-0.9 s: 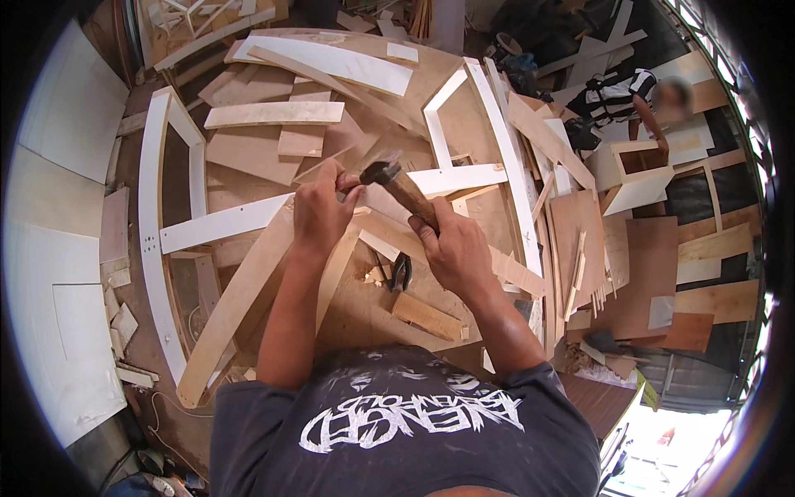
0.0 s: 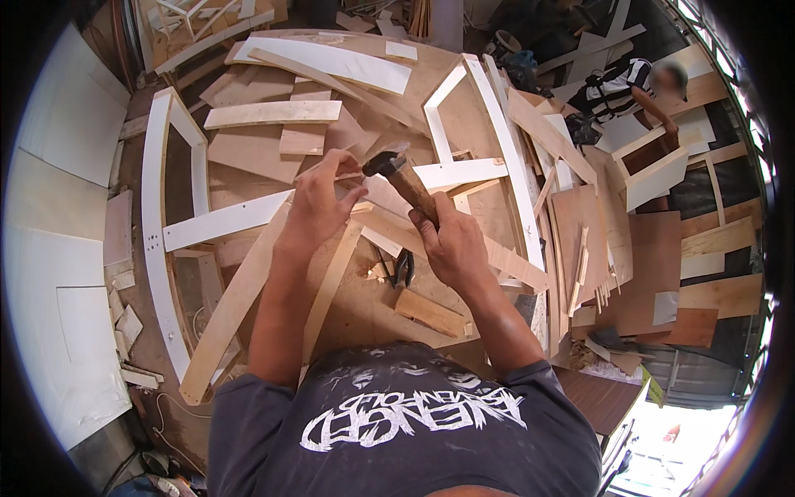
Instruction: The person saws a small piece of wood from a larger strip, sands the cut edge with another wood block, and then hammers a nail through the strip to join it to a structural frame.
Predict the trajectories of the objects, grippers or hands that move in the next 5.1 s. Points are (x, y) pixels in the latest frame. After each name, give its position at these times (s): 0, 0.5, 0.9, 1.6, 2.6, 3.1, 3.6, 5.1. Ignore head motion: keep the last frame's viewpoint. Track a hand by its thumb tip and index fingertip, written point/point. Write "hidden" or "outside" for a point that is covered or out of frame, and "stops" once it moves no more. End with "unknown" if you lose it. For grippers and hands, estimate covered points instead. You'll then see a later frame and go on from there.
left hand: (361, 186)/(349, 160) (348, 189)/(351, 172) stops

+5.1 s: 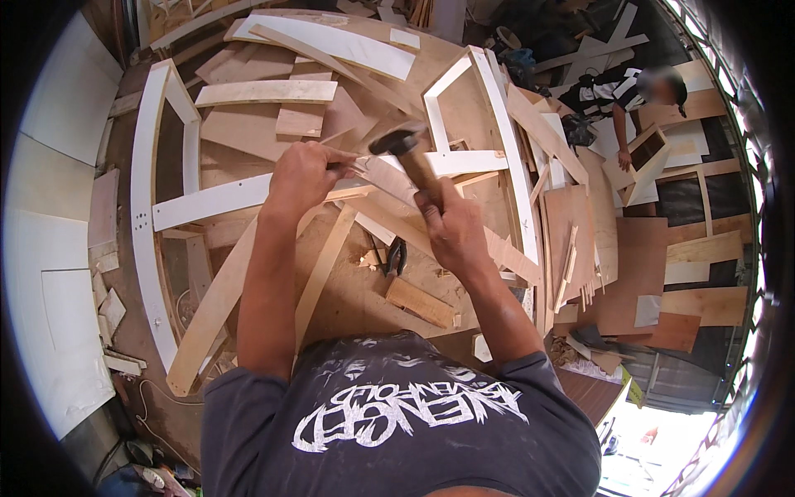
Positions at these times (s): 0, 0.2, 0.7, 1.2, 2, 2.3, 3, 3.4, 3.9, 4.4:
hammer with wooden handle: (416, 164) (419, 163) (410, 170) (407, 169) (407, 171) (406, 170) (413, 189) (408, 282) (373, 303) (372, 305)
left hand: (347, 169)/(351, 155) (347, 170)/(350, 154) (345, 170)/(348, 154) (346, 170)/(348, 155) (347, 168)/(352, 156) (347, 168)/(352, 155) (348, 169)/(348, 155) (352, 189)/(359, 167) (357, 329)/(356, 323) (370, 343)/(365, 338)
right hand: (417, 198)/(430, 199) (420, 194)/(433, 196) (418, 196)/(432, 197) (417, 197)/(430, 197) (417, 198)/(430, 196) (416, 196)/(431, 196) (417, 218)/(427, 214) (412, 299)/(419, 286) (383, 318)/(382, 300) (389, 322)/(384, 307)

